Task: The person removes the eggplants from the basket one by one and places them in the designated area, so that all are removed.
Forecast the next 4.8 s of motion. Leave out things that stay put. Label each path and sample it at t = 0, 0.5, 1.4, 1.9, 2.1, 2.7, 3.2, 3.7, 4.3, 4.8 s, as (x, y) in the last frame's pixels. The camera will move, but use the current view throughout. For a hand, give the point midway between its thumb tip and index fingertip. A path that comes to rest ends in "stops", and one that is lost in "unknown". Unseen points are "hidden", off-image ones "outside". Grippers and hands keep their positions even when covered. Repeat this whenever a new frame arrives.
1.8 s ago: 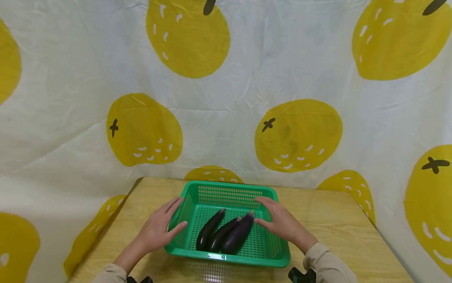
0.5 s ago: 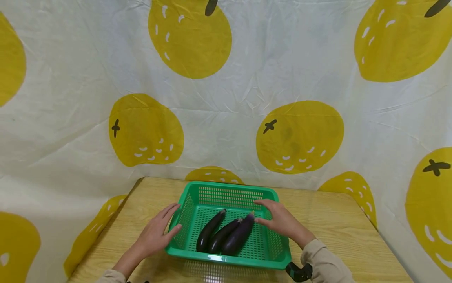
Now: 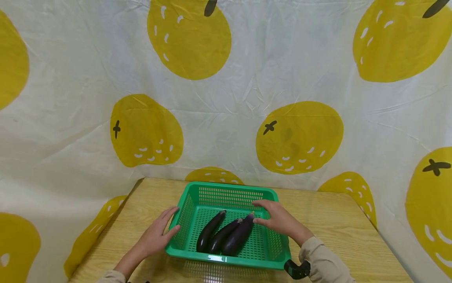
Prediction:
right hand: (257, 213) (254, 212) (248, 215) (245, 218) (244, 219) (243, 220) (243, 222) (241, 225) (242, 231) (244, 236)

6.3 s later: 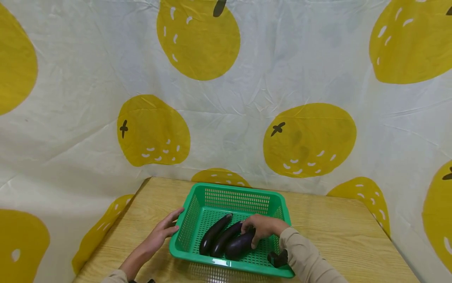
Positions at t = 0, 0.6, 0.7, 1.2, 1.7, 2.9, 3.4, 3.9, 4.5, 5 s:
thick purple eggplant: (243, 241) (241, 235) (240, 234) (239, 232) (241, 229) (254, 217) (258, 217) (261, 217) (263, 218) (267, 217)
right hand: (252, 244) (251, 239) (250, 237) (248, 234) (249, 231) (263, 220) (268, 220) (270, 220) (273, 221) (276, 221)

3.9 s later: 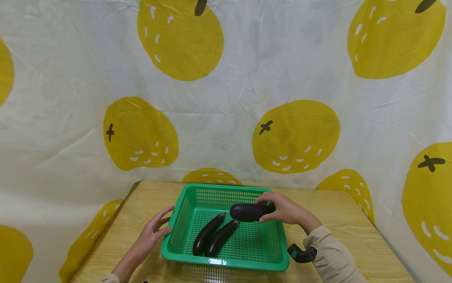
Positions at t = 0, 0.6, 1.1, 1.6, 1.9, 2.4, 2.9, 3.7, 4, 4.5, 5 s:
thick purple eggplant: (251, 212) (254, 213) (257, 212) (261, 211) (262, 211) (264, 211) (265, 212) (268, 211) (269, 211) (272, 212) (274, 210)
right hand: (261, 214) (263, 215) (266, 215) (269, 214) (270, 215) (273, 214) (273, 215) (276, 214) (277, 214) (279, 215) (281, 214)

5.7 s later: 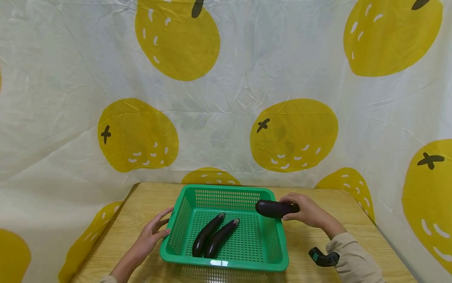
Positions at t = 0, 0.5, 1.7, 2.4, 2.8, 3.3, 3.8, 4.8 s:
thick purple eggplant: (276, 209) (279, 209) (283, 210) (285, 212) (286, 212) (287, 212) (288, 212) (292, 212)
right hand: (284, 212) (287, 212) (291, 214) (293, 216) (294, 216) (295, 216) (296, 217) (300, 217)

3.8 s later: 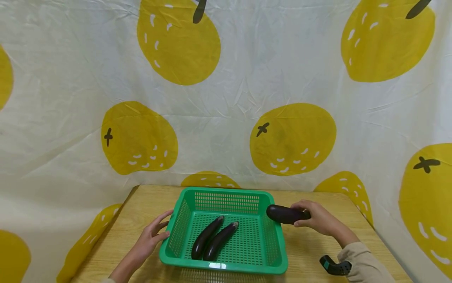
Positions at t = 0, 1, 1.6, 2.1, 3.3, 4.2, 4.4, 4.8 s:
thick purple eggplant: (287, 215) (291, 215) (292, 215) (294, 215) (298, 217) (300, 218) stops
right hand: (295, 219) (299, 219) (301, 220) (302, 220) (306, 221) (308, 223) stops

